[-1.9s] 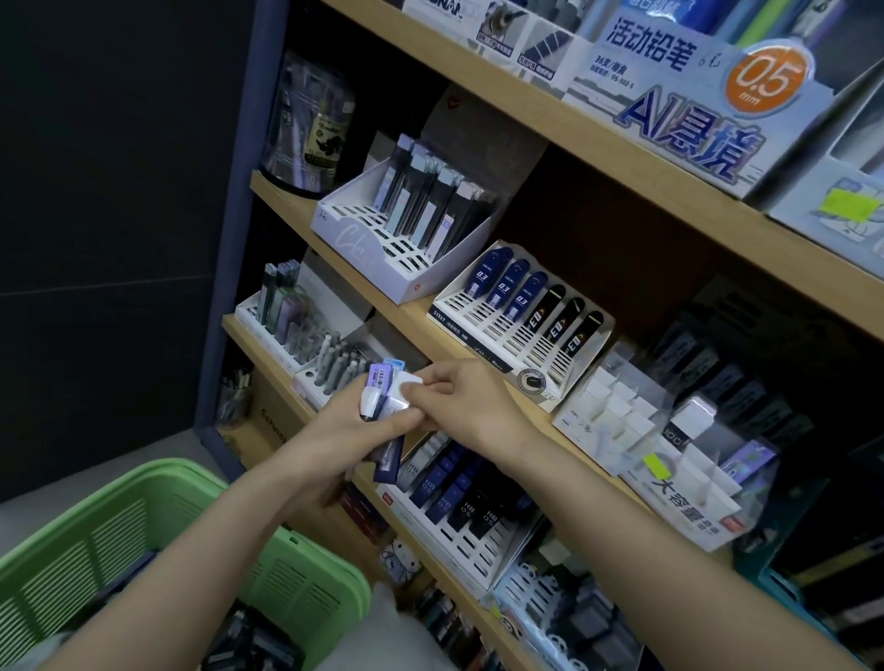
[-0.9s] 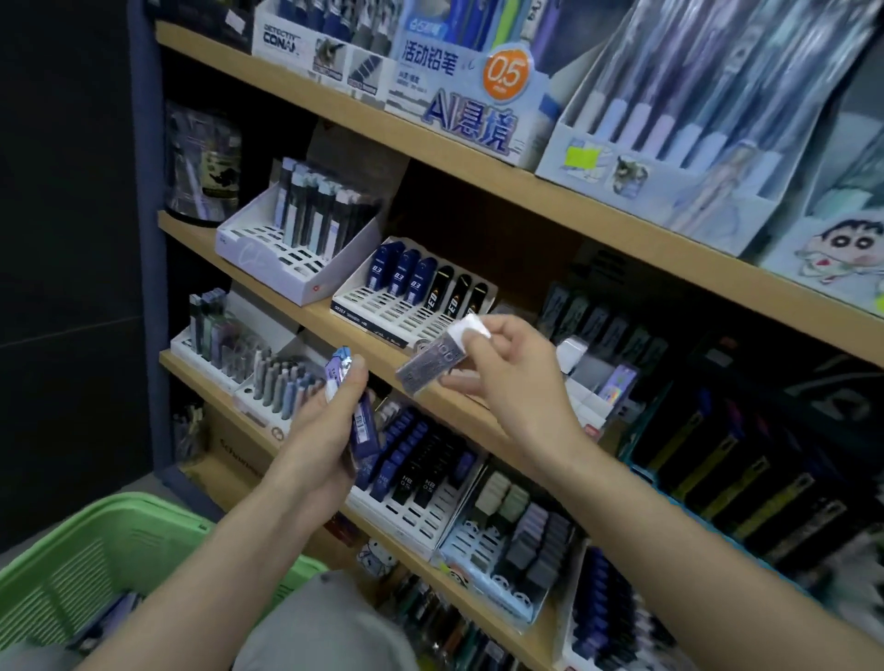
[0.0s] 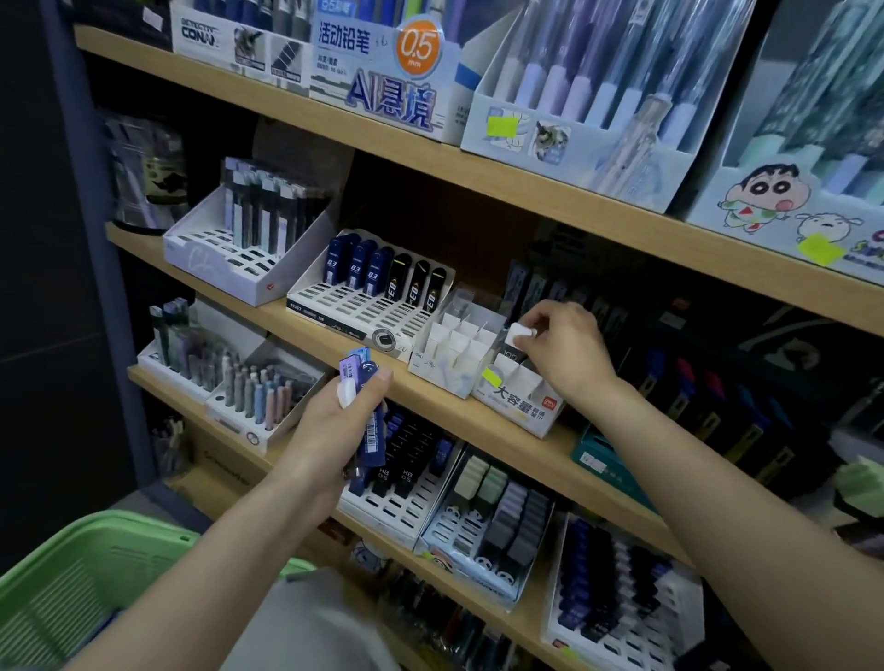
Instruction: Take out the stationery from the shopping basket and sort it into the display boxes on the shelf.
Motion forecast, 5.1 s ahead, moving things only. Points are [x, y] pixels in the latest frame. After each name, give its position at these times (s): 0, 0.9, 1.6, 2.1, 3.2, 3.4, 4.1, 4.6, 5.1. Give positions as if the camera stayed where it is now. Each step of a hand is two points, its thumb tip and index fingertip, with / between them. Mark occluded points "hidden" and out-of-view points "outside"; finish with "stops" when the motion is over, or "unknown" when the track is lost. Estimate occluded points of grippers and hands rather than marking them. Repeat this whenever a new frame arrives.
navy blue lead case: [373, 422] [413, 442] [408, 372] [373, 263] [371, 275] stops
light blue lead case: [362, 371] [421, 382] [361, 383] [230, 373] [248, 360] [256, 361] [296, 446] [534, 325] [581, 348]
purple lead case: [349, 382] [404, 392] [352, 383] [231, 386] [250, 378] [250, 386] [264, 412] [287, 432] [350, 416]
white-capped lead case: [345, 400] [395, 411] [340, 404] [223, 407] [235, 396] [233, 399] [248, 427] [269, 445] [330, 429]
left hand: [389, 364]/[395, 374] [447, 392]/[445, 398] [400, 396]/[386, 403] [262, 373]/[269, 389] [277, 373]/[284, 372] [276, 377]/[290, 386] [293, 405]/[292, 420] [310, 417]/[294, 443] [374, 403]/[360, 432]
right hand: [517, 333]/[522, 321] [481, 350]/[478, 346] [414, 361]/[408, 362] [376, 248]/[378, 243] [272, 322]/[282, 327] [269, 356]/[276, 362] [281, 420]/[285, 397] [536, 304]/[542, 280] [583, 329]/[594, 325]

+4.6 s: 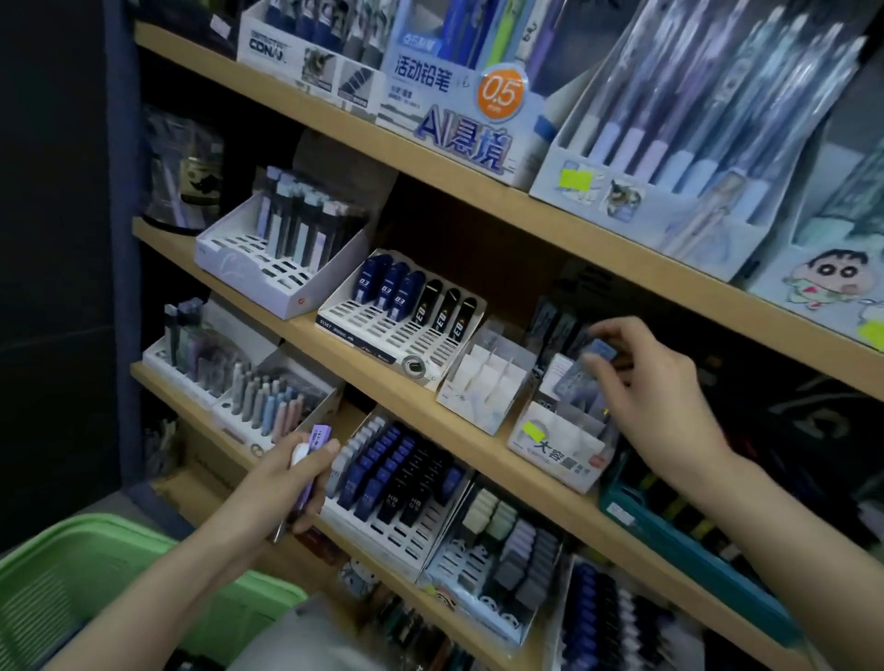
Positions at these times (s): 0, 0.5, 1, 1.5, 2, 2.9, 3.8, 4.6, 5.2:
light blue lead case: [581, 374] [614, 395] [604, 405] [613, 405] [613, 405] hidden hidden hidden hidden
purple lead case: [314, 457] [382, 447] [424, 455] [443, 475] [465, 474] [615, 393] hidden hidden hidden
white-capped lead case: [294, 469] [364, 459] [406, 469] [417, 479] [394, 465] [447, 479] [431, 475] [584, 383] [564, 379]
left hand: [338, 442]/[320, 469] [409, 436]/[392, 464] [451, 447]/[438, 466] [454, 472]/[478, 454] [441, 439]/[439, 459] [457, 472]/[450, 488] [438, 449]/[449, 457] [505, 422]/[517, 403] [565, 466]/[587, 410]
right hand: [582, 351]/[588, 327] [615, 375]/[625, 372] [618, 392]/[617, 377] [462, 434]/[464, 434] [476, 500]/[487, 490] [621, 384]/[628, 370] [579, 369]/[574, 353] [610, 364]/[599, 362] [571, 351]/[565, 340]

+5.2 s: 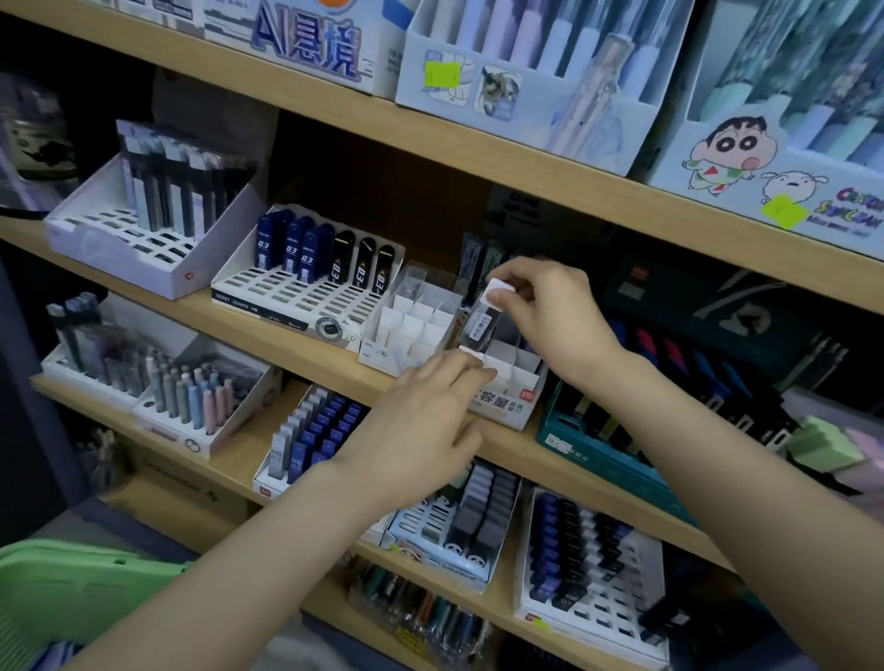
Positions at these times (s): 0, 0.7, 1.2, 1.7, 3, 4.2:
white-capped lead case: [485, 317] [475, 343] [468, 342] stops
left hand: [491, 407]/[509, 345] [491, 417]/[510, 350] [264, 482]/[262, 464] outside outside outside
right hand: [489, 286]/[484, 275] [469, 321]/[474, 309] [333, 381]/[339, 372] [156, 665]/[151, 649] outside outside

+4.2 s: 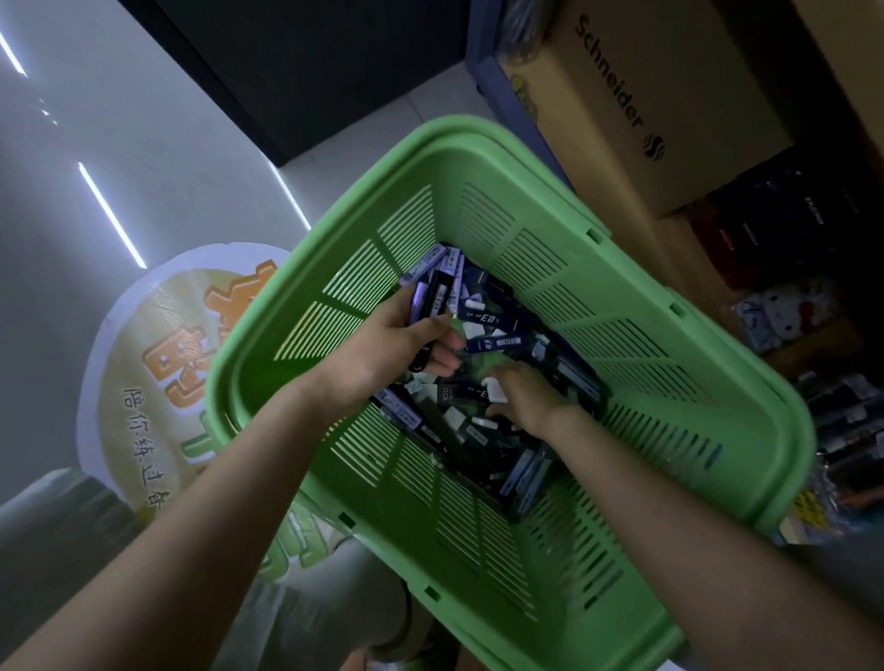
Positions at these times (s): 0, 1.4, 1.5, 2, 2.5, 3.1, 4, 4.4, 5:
black lead case: [431, 315] [668, 518] [822, 651] hidden hidden hidden hidden hidden hidden
left hand: [445, 313]/[450, 310] [804, 499]/[846, 510] outside unknown
right hand: [484, 405]/[483, 377] outside unknown

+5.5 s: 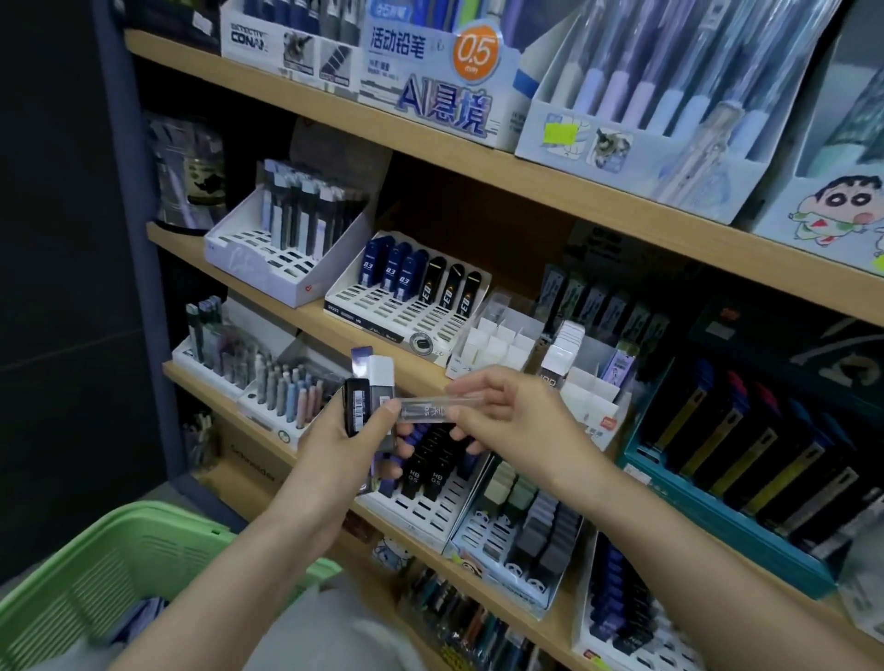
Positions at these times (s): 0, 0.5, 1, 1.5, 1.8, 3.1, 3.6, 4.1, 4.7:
clear slim lead case: [439, 410] [509, 297] [500, 306] stops
white-capped lead case: [381, 398] [357, 378] [355, 377] [373, 394] [382, 384] hidden [551, 367] stops
navy blue lead case: [362, 371] [339, 355] [338, 357] [354, 375] [337, 378] [422, 407] [449, 414] [440, 454] [407, 270]
black lead case: [356, 416] [336, 397] [335, 396] [342, 414] [321, 411] [390, 431] [370, 429] [389, 413] [320, 390]
left hand: [395, 394]/[403, 391] [369, 381]/[375, 379] [368, 380]/[369, 369] [378, 401]/[386, 390] [354, 389]/[366, 390] [428, 422]/[424, 441] [409, 414]/[419, 423] [429, 404]/[433, 405] [326, 360]/[326, 378]
right hand: [445, 410]/[443, 393] [518, 281]/[523, 281] [499, 302]/[500, 293] [371, 373]/[379, 354] [388, 367]/[392, 356] [521, 347]/[523, 332] [466, 391]/[471, 387] [411, 445]/[422, 451] [409, 258]/[405, 250]

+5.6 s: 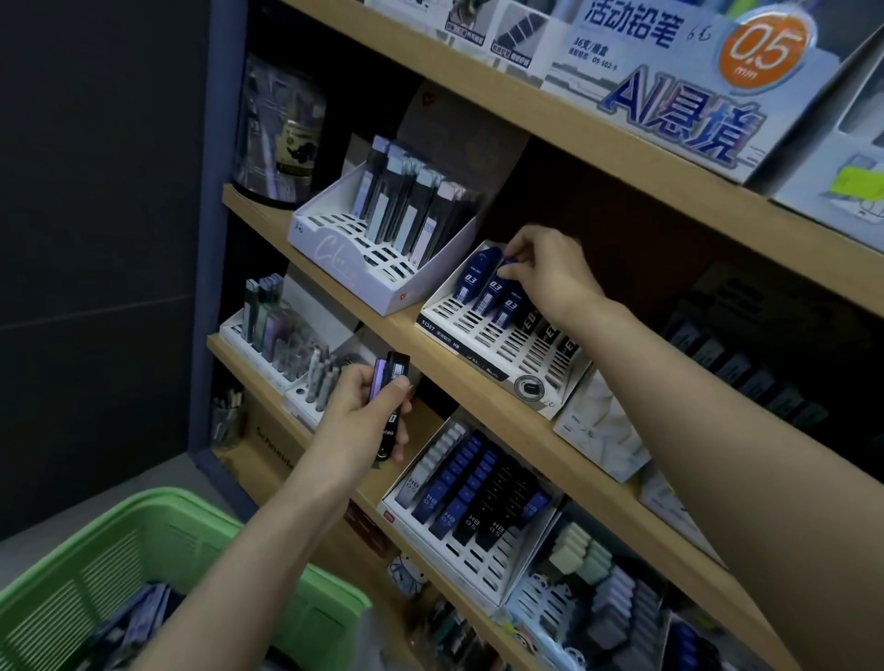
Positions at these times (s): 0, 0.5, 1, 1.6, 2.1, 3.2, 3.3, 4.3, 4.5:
black lead case: [392, 404] [392, 395] [402, 370] [428, 423] [575, 309] [559, 322] [557, 323] [584, 330] [584, 330]
purple lead case: [377, 390] [371, 392] [365, 425] [365, 402] [384, 415] [405, 407] [406, 407] [496, 451] [546, 506]
left hand: [402, 374]/[402, 385] [401, 370]/[402, 379] [374, 347]/[408, 391] [403, 387]/[412, 382] [383, 385]/[397, 394] [409, 381]/[423, 387] [410, 382]/[424, 385] [457, 440]/[457, 432] [539, 472]/[535, 451]
right hand: [500, 265]/[499, 253] [491, 267]/[494, 240] [420, 343]/[422, 339] [405, 423]/[415, 389] [572, 292]/[582, 283] [569, 301]/[565, 283] [567, 304]/[565, 283] [512, 459]/[524, 457] [536, 520]/[556, 464]

